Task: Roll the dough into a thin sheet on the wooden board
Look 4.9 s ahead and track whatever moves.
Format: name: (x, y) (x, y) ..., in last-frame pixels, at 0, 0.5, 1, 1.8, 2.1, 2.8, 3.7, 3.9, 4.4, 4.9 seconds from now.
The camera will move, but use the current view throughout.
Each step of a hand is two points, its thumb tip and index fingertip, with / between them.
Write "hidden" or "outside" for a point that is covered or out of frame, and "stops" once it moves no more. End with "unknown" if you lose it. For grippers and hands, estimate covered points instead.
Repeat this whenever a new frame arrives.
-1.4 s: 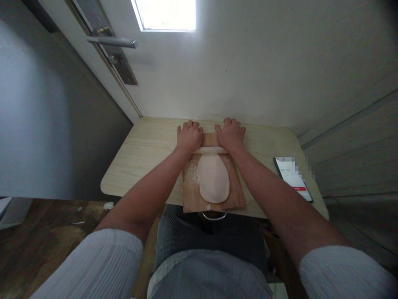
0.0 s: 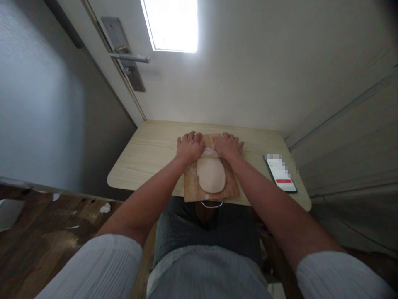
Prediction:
wooden rolling pin: (210, 154) (210, 158) (211, 165) (216, 177) (213, 171) (212, 162) (211, 160) (211, 159) stops
left hand: (203, 142)/(202, 135) (204, 148)/(202, 142) (205, 159)/(202, 150) (206, 170)/(203, 168) (204, 163)/(203, 153) (205, 154)/(203, 145) (205, 147)/(204, 143) (204, 144)/(202, 141) (202, 137)/(200, 138) (202, 134)/(201, 134)
right hand: (215, 138)/(224, 137) (216, 144)/(224, 141) (218, 156)/(223, 152) (226, 170)/(227, 166) (225, 162)/(224, 153) (217, 152)/(221, 145) (213, 146)/(221, 139) (213, 144)/(221, 138) (214, 137)/(222, 138) (214, 135)/(220, 134)

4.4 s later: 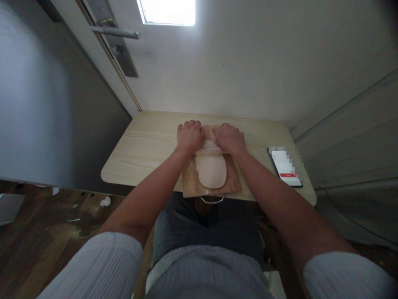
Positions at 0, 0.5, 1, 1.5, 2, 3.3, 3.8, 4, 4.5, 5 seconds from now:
wooden rolling pin: (210, 150) (211, 149) (210, 150) (210, 150) (211, 150) (213, 159) (214, 166) (213, 162) (212, 158) (211, 155)
left hand: (202, 128)/(200, 129) (201, 125)/(200, 126) (201, 126)/(200, 126) (201, 128)/(200, 128) (201, 133)/(198, 130) (205, 153)/(201, 144) (208, 161)/(204, 151) (208, 162)/(204, 151) (202, 153)/(202, 141) (203, 147)/(200, 137)
right hand: (214, 129)/(223, 129) (215, 127)/(221, 125) (215, 127)/(224, 127) (215, 129)/(224, 130) (215, 131)/(225, 131) (221, 152)/(226, 146) (221, 159)/(227, 151) (220, 157)/(227, 146) (218, 149)/(224, 142) (217, 144)/(224, 137)

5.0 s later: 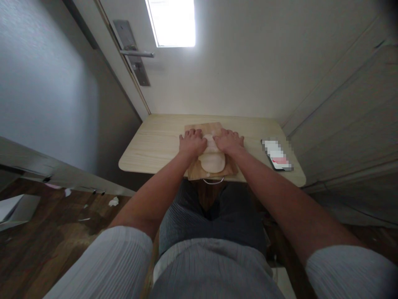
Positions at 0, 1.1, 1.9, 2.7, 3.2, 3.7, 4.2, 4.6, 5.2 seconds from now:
left hand: (203, 139)/(201, 132) (200, 132)/(198, 130) (200, 124)/(198, 125) (198, 131)/(196, 132) (205, 139)/(201, 138) (204, 138)/(201, 136) (203, 133)/(201, 131) (202, 130)/(201, 129) (203, 129)/(201, 127)
right hand: (215, 137)/(222, 132) (216, 132)/(222, 129) (217, 125)/(221, 125) (214, 128)/(217, 127) (218, 136)/(222, 135) (215, 134)/(220, 134) (213, 130)/(219, 129) (212, 127)/(219, 127) (210, 125)/(219, 125)

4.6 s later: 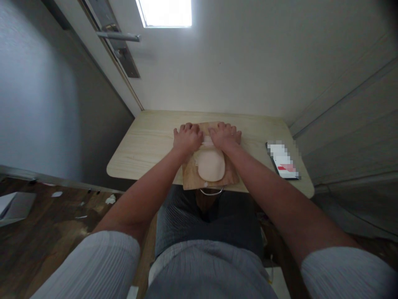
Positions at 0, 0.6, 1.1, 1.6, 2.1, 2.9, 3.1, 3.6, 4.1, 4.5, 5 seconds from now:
left hand: (201, 132)/(199, 129) (201, 130)/(199, 127) (200, 128)/(198, 126) (199, 124)/(197, 125) (198, 121)/(196, 123) (197, 115)/(196, 116) (197, 116)/(196, 117) (198, 121)/(196, 122) (200, 134)/(198, 133) (202, 139)/(198, 136) (203, 137)/(201, 134)
right hand: (211, 128)/(220, 127) (210, 125)/(220, 124) (208, 124)/(218, 123) (208, 122)/(218, 122) (209, 118)/(218, 119) (208, 113)/(217, 114) (209, 114)/(217, 114) (209, 119)/(218, 119) (213, 131)/(221, 129) (215, 139)/(219, 137) (214, 137)/(219, 136)

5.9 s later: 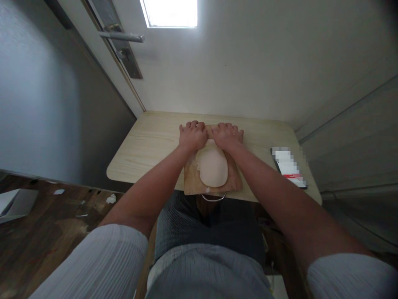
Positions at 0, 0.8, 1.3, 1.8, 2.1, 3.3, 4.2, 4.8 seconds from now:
left hand: (205, 130)/(204, 126) (203, 123)/(201, 120) (204, 125)/(203, 123) (205, 135)/(202, 132) (207, 142)/(204, 140) (207, 144)/(204, 137) (208, 127)/(205, 121) (204, 128)/(204, 122)
right hand: (215, 129)/(220, 127) (212, 123)/(219, 121) (214, 125)/(220, 123) (215, 134)/(221, 132) (214, 142)/(220, 142) (217, 140)/(222, 140) (211, 127)/(219, 122) (214, 126)/(221, 121)

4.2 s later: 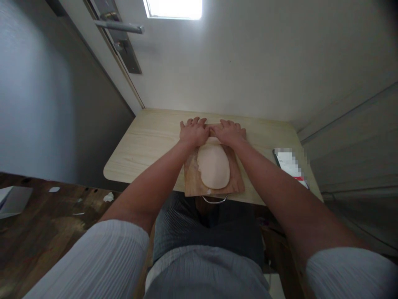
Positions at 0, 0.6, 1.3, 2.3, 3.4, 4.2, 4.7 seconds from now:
wooden rolling pin: (213, 140) (212, 140) (213, 145) (212, 153) (211, 145) (211, 141) (211, 139)
left hand: (210, 127)/(206, 120) (206, 128)/(205, 121) (206, 140)/(203, 134) (207, 155)/(201, 143) (207, 141)/(205, 136) (205, 130)/(204, 128) (205, 128)/(203, 127)
right hand: (213, 127)/(221, 122) (216, 125)/(223, 121) (221, 139)/(224, 138) (217, 146)/(226, 142) (217, 138)/(222, 136) (213, 131)/(221, 125) (213, 127)/(220, 124)

